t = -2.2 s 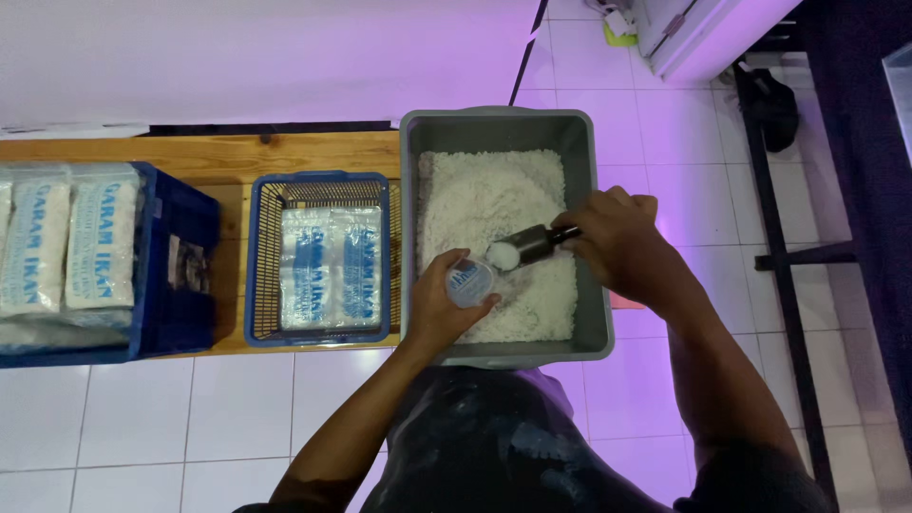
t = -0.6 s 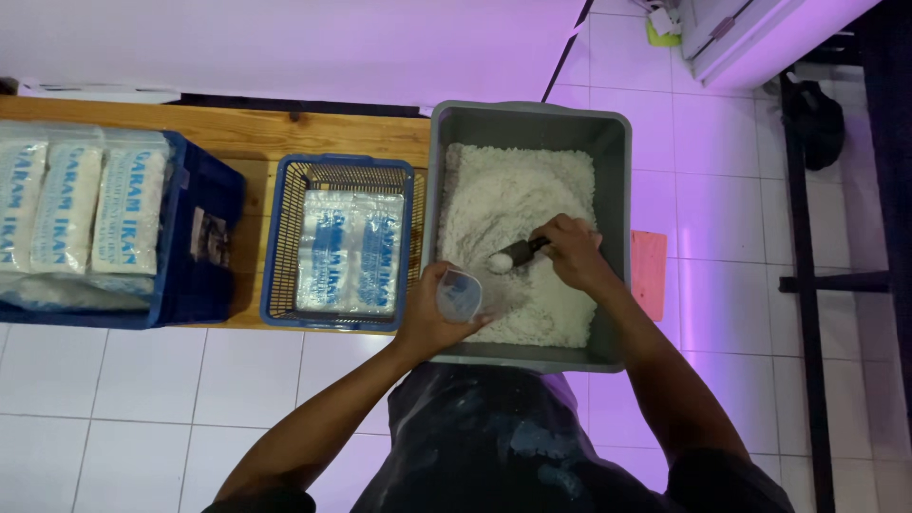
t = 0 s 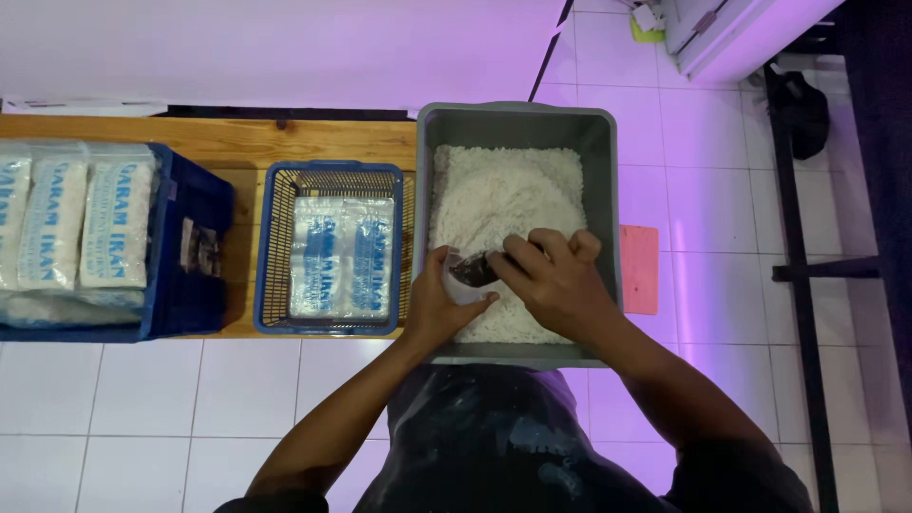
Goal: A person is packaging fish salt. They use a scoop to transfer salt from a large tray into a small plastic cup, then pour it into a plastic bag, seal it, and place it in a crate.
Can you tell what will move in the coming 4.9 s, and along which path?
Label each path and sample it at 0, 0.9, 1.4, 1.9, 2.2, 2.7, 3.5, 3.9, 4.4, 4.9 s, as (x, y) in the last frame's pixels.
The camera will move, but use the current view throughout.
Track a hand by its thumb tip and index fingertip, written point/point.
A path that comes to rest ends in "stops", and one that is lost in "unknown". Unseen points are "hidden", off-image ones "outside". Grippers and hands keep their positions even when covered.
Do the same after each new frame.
small black scoop: (480, 268) (500, 284) (525, 244) (500, 253) (527, 223) (499, 271) (481, 269) (524, 237) (512, 274) (491, 258)
right hand: (508, 266)/(477, 253) (523, 280)/(516, 271) (563, 239)/(550, 227) (553, 246)/(527, 237) (557, 218)/(546, 209) (513, 254)/(508, 254) (517, 257)/(499, 258) (548, 229)/(539, 223) (537, 266)/(523, 260) (529, 241)/(508, 242)

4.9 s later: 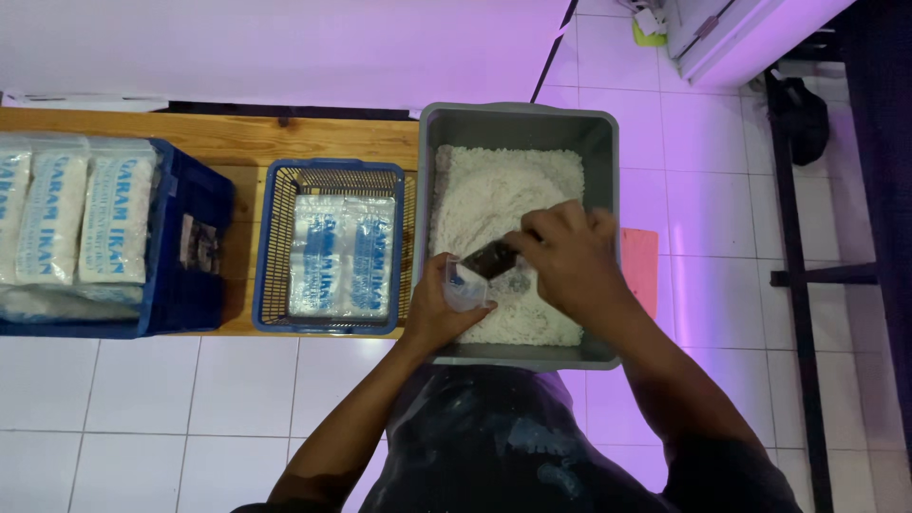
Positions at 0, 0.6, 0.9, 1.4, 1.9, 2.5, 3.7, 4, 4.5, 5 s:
small black scoop: (493, 258) (548, 229) (508, 309) (541, 249) (473, 269) (502, 274) (481, 268) (528, 214) (488, 289) (533, 246)
left hand: (491, 308)/(453, 258) (485, 309)/(446, 260) (483, 311)/(440, 262) (482, 307)/(444, 253) (485, 301)/(447, 244) (483, 302)/(450, 247) (487, 308)/(452, 249) (483, 315)/(448, 261) (479, 323)/(438, 268) (499, 320)/(456, 259)
right hand: (531, 242)/(511, 242) (570, 214)/(562, 218) (521, 294)/(517, 295) (573, 243)/(560, 233) (490, 258)/(484, 260) (523, 266)/(511, 256) (520, 260)/(498, 255) (567, 212)/(552, 203) (488, 272)/(485, 268) (566, 236)/(559, 225)

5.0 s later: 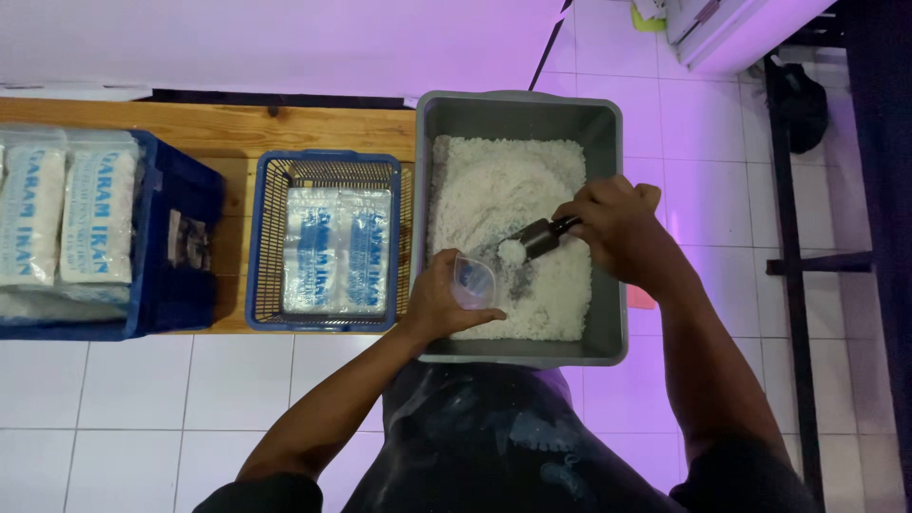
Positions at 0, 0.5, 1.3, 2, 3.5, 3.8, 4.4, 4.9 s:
small black scoop: (536, 239) (491, 272) (511, 290) (494, 268) (539, 243) (498, 261) (536, 231) (515, 290)
right hand: (570, 228)/(562, 217) (524, 262)/(511, 262) (524, 274)/(514, 272) (517, 261)/(509, 253) (571, 234)/(564, 221) (530, 246)/(523, 249) (563, 218)/(553, 213) (527, 279)/(521, 274)

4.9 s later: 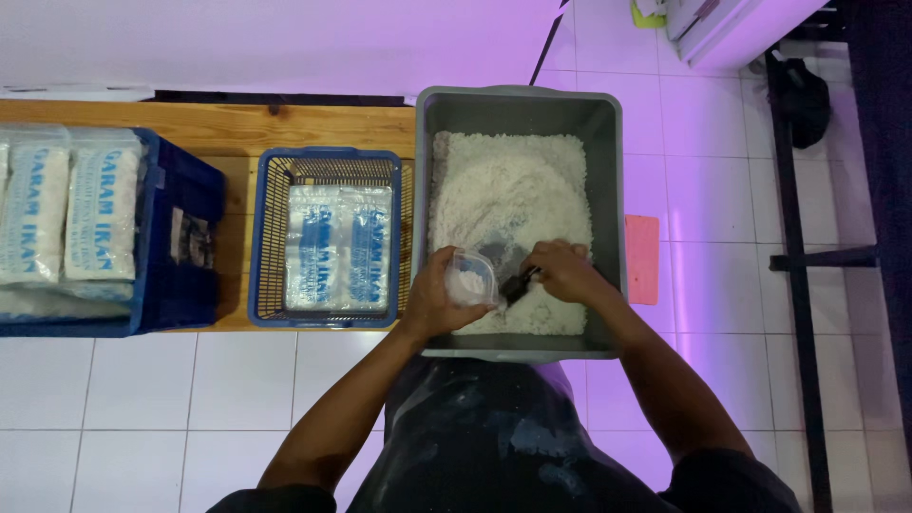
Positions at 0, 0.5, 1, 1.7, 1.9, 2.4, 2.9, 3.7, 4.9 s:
small black scoop: (516, 286) (520, 247) (496, 271) (506, 284) (518, 270) (491, 266) (573, 278) hidden (592, 322)
clear plastic salt bag with blue lettering: (470, 281) (471, 282) (472, 285) (470, 279) (470, 280) (472, 283) (466, 279) (502, 290) (488, 246)
left hand: (489, 309)/(456, 247) (489, 310)/(456, 248) (490, 311)/(456, 250) (488, 308)/(453, 245) (488, 308)/(455, 248) (490, 310)/(454, 251) (482, 307)/(448, 251) (515, 301)/(530, 224) (514, 256)/(499, 224)
right hand: (528, 275)/(522, 271) (556, 237)/(549, 226) (551, 264)/(530, 265) (513, 279)/(508, 275) (536, 260)/(528, 252) (520, 254)/(513, 250) (592, 285)/(604, 279) (515, 336)/(481, 293) (493, 310)/(495, 292)

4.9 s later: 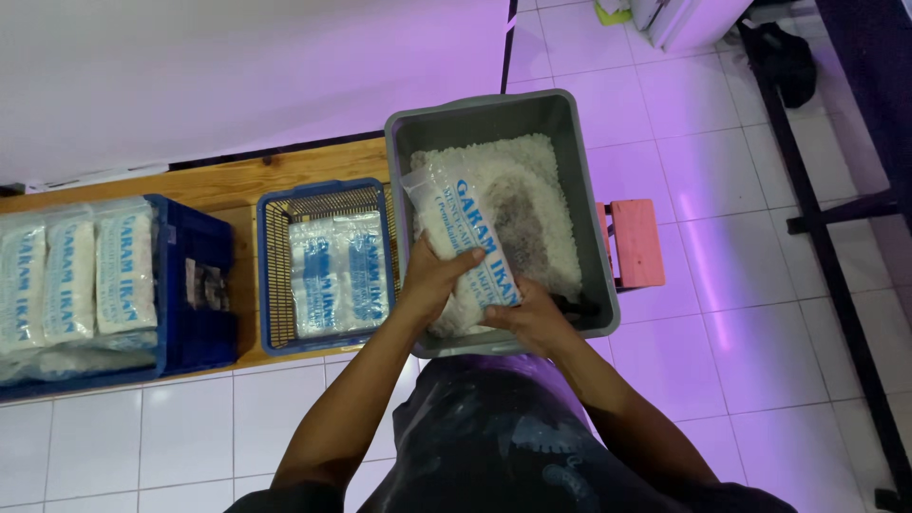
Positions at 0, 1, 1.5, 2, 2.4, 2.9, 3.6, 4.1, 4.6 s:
clear plastic salt bag with blue lettering: (463, 249) (478, 264) (475, 259) (474, 260) (474, 261) (476, 262) (477, 276) (484, 286) (484, 290)
left hand: (487, 254)/(470, 228) (488, 305)/(482, 258) (493, 294)/(488, 262) (490, 290)/(487, 259) (492, 287)/(490, 264) (495, 286)/(489, 262) (488, 257)/(482, 241) (478, 237)/(479, 247) (486, 256)/(485, 253)
right hand: (478, 309)/(479, 292) (470, 332)/(461, 295) (471, 320)/(461, 293) (466, 304)/(467, 297) (468, 300)/(461, 280) (470, 304)/(462, 282) (471, 307)/(468, 297) (477, 312)/(474, 309) (476, 314)/(475, 314)

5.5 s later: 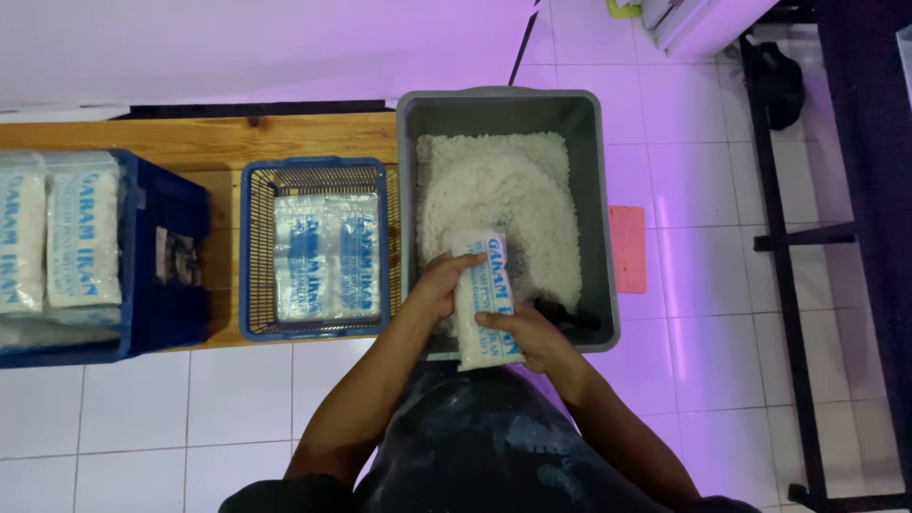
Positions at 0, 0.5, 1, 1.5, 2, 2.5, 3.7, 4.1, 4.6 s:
clear plastic salt bag with blue lettering: (483, 296) (484, 291) (497, 279) (484, 269) (491, 261) (481, 268) (501, 268) (495, 268) (409, 282)
left hand: (491, 260)/(487, 253) (493, 253)/(486, 248) (506, 282)/(495, 224) (492, 298)/(495, 264) (492, 296)/(490, 261) (487, 297)/(486, 264) (504, 299)/(496, 265) (500, 298)/(489, 258) (427, 323)/(426, 284)
right hand: (474, 316)/(473, 314) (478, 306)/(474, 304) (486, 323)/(498, 271) (489, 300)/(490, 246) (477, 227)/(490, 213) (530, 199)/(547, 197) (519, 245)/(513, 219) (511, 223)/(511, 218) (425, 202)/(430, 193)

